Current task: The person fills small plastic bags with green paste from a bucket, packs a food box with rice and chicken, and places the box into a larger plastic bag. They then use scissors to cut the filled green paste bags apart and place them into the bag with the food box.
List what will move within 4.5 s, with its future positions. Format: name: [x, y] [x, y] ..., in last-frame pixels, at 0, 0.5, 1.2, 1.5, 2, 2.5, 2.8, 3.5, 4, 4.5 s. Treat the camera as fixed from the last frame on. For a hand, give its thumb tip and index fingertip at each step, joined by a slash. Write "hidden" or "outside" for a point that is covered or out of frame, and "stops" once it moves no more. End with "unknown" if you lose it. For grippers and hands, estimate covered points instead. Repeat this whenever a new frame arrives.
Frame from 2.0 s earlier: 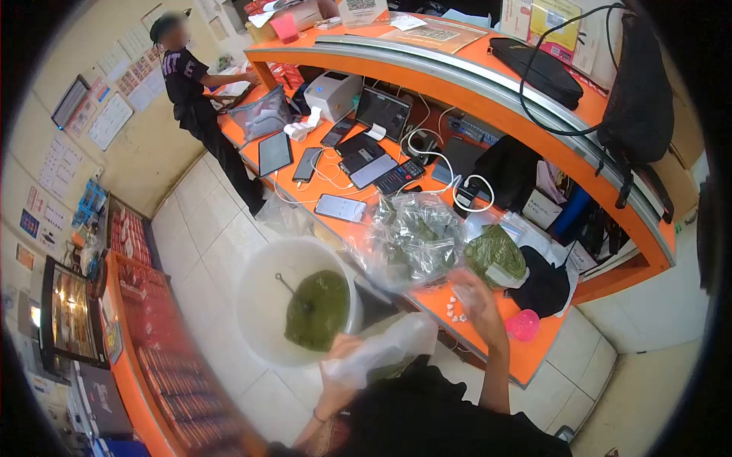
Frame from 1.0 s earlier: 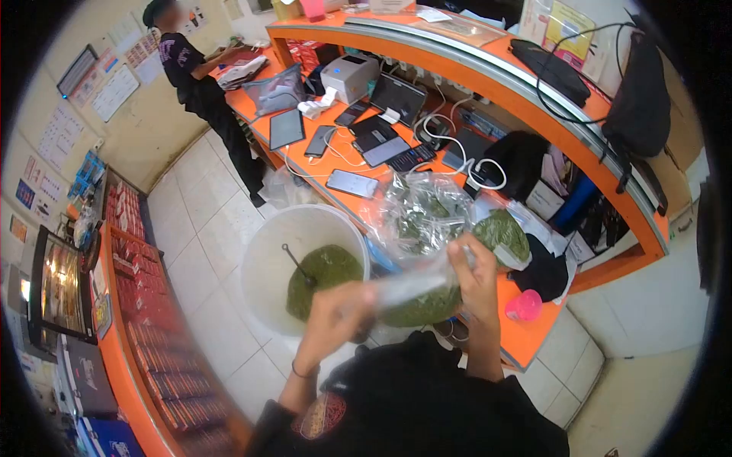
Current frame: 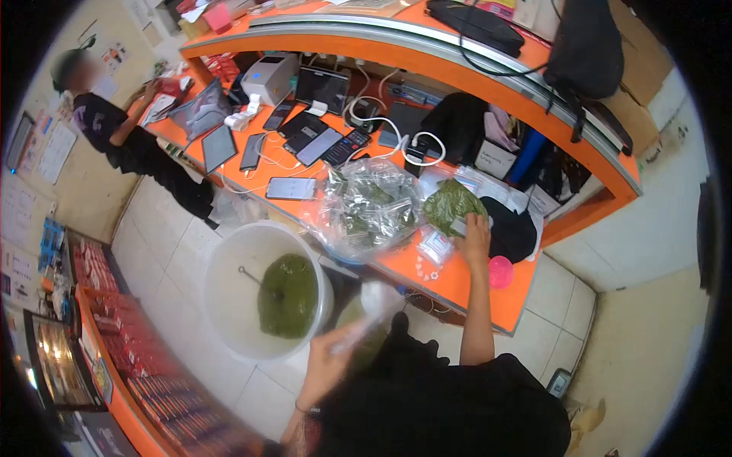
small plastic bag of green paste: [366, 322] [318, 358] [172, 437] [156, 434] [95, 357] [75, 276] [74, 225] [86, 167] [102, 123] [126, 100]
fuller plastic bag of green paste: [454, 208] [453, 184] [198, 400] [154, 383] [101, 317] [82, 261] [81, 225] [95, 163] [112, 116] [137, 97]
left hand: [359, 335]/[362, 322] [324, 374]/[327, 350] [180, 446]/[177, 438] [147, 421]/[145, 416] [89, 349]/[95, 353] [73, 270]/[77, 272] [73, 225]/[75, 223] [88, 159]/[90, 162] [104, 112]/[107, 113] [130, 92]/[132, 93]
right hand: [460, 229]/[467, 216] [484, 166]/[484, 157] [151, 384]/[154, 381] [130, 362]/[130, 363] [83, 301]/[88, 304] [73, 253]/[74, 254] [73, 221]/[72, 221] [89, 153]/[90, 152] [123, 117]/[125, 116] [141, 105]/[142, 102]

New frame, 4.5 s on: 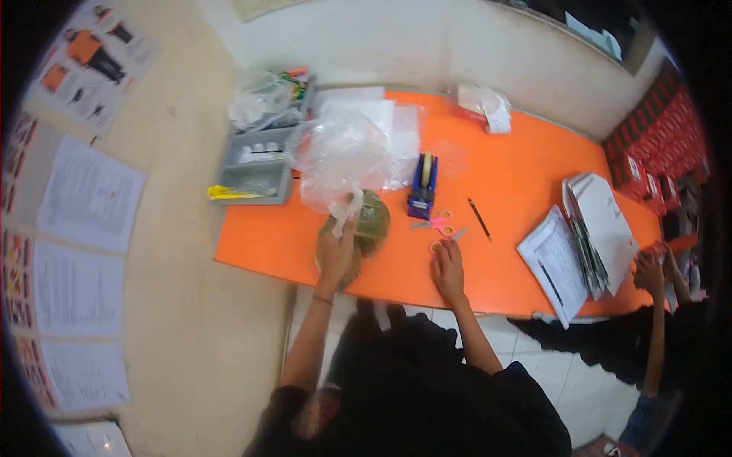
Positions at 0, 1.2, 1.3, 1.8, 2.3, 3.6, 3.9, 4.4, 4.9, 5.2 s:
small plastic bag of green paste: [340, 260] [354, 244] [355, 247] [357, 251] [360, 249] [360, 246] [359, 240] [359, 238] [344, 252] [326, 226]
fuller plastic bag of green paste: [368, 221] [391, 221] stops
pink-handled scissors: [445, 241] [419, 239] [417, 240] [401, 256] [391, 260] [382, 247] [387, 244] [383, 245] [413, 267] [401, 268]
left hand: [349, 213]/[350, 214] [367, 209]/[357, 230] [372, 211]/[363, 232] [389, 222]/[374, 234] [382, 207]/[365, 228] [377, 220]/[375, 227] [375, 229]/[375, 234] [361, 200]/[363, 212] [373, 235]/[363, 235] [301, 227]/[294, 241]
right hand: [437, 254]/[439, 242] [407, 251]/[409, 248] [405, 248]/[410, 246] [397, 262]/[386, 263] [383, 268]/[381, 260] [386, 248]/[361, 257] [395, 240]/[370, 247] [380, 256]/[376, 255] [389, 265]/[404, 262] [382, 269]/[394, 266]

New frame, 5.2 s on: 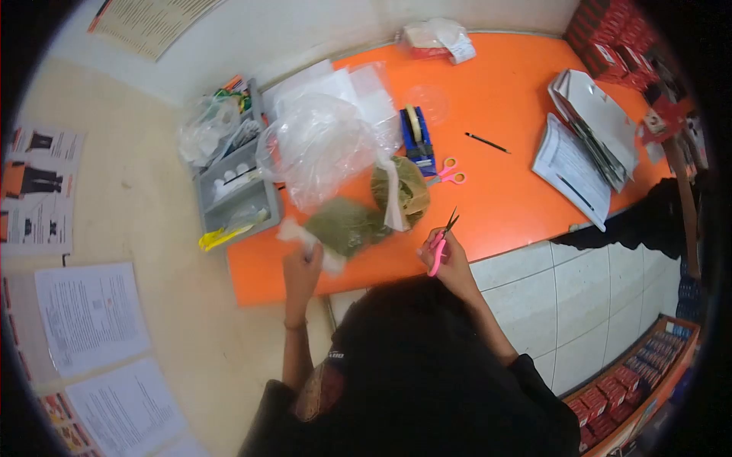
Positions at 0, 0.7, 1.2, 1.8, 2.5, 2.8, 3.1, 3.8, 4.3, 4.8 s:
small plastic bag of green paste: [340, 228] [348, 245] [347, 247] [357, 247] [362, 251] [359, 254] [359, 253] [378, 260] [603, 365] [664, 354]
fuller plastic bag of green paste: [399, 192] [399, 192] [399, 192] [399, 192] [399, 192] [399, 192] [399, 192] [422, 212] [575, 336] [630, 371]
pink-handled scissors: [441, 242] [376, 278] [377, 306] [372, 297] [398, 289] [458, 209] [458, 219] hidden hidden hidden
left hand: [314, 243]/[312, 259] [334, 268]/[333, 269] [340, 282]/[334, 290] [349, 278]/[349, 282] [321, 277]/[319, 265] [304, 250]/[294, 228] [330, 246]/[327, 219] [374, 243]/[372, 239] [607, 344]/[618, 341] [673, 338]/[677, 338]
right hand: [419, 250]/[430, 241] [365, 289]/[363, 255] [372, 325]/[380, 317] [369, 303]/[370, 314] [398, 307]/[403, 299] [467, 224]/[472, 207] [428, 181]/[394, 160] [447, 213]/[442, 205] [601, 373]/[612, 362] [651, 385]/[649, 384]

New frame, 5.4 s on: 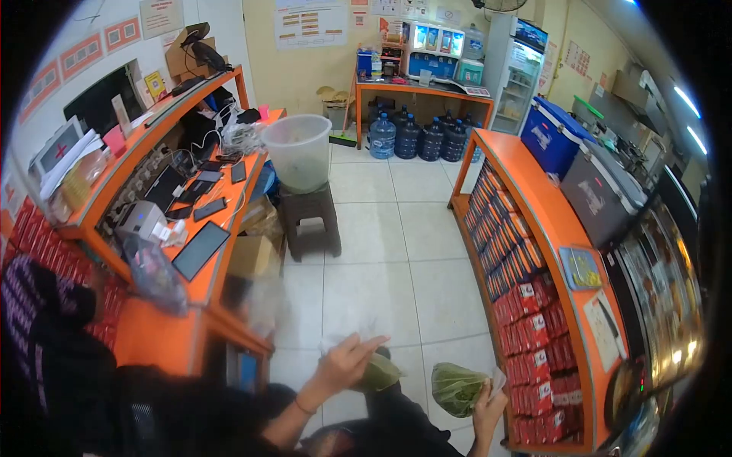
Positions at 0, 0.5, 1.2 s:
small plastic bag of green paste: [373, 370] [384, 152] [368, 110]
fuller plastic bag of green paste: [461, 388] [439, 186] [370, 84]
left hand: [368, 347]/[384, 334] [378, 149]/[385, 137] [354, 100]/[356, 104]
right hand: [487, 379]/[485, 376] [453, 165]/[453, 171] [369, 71]/[371, 74]

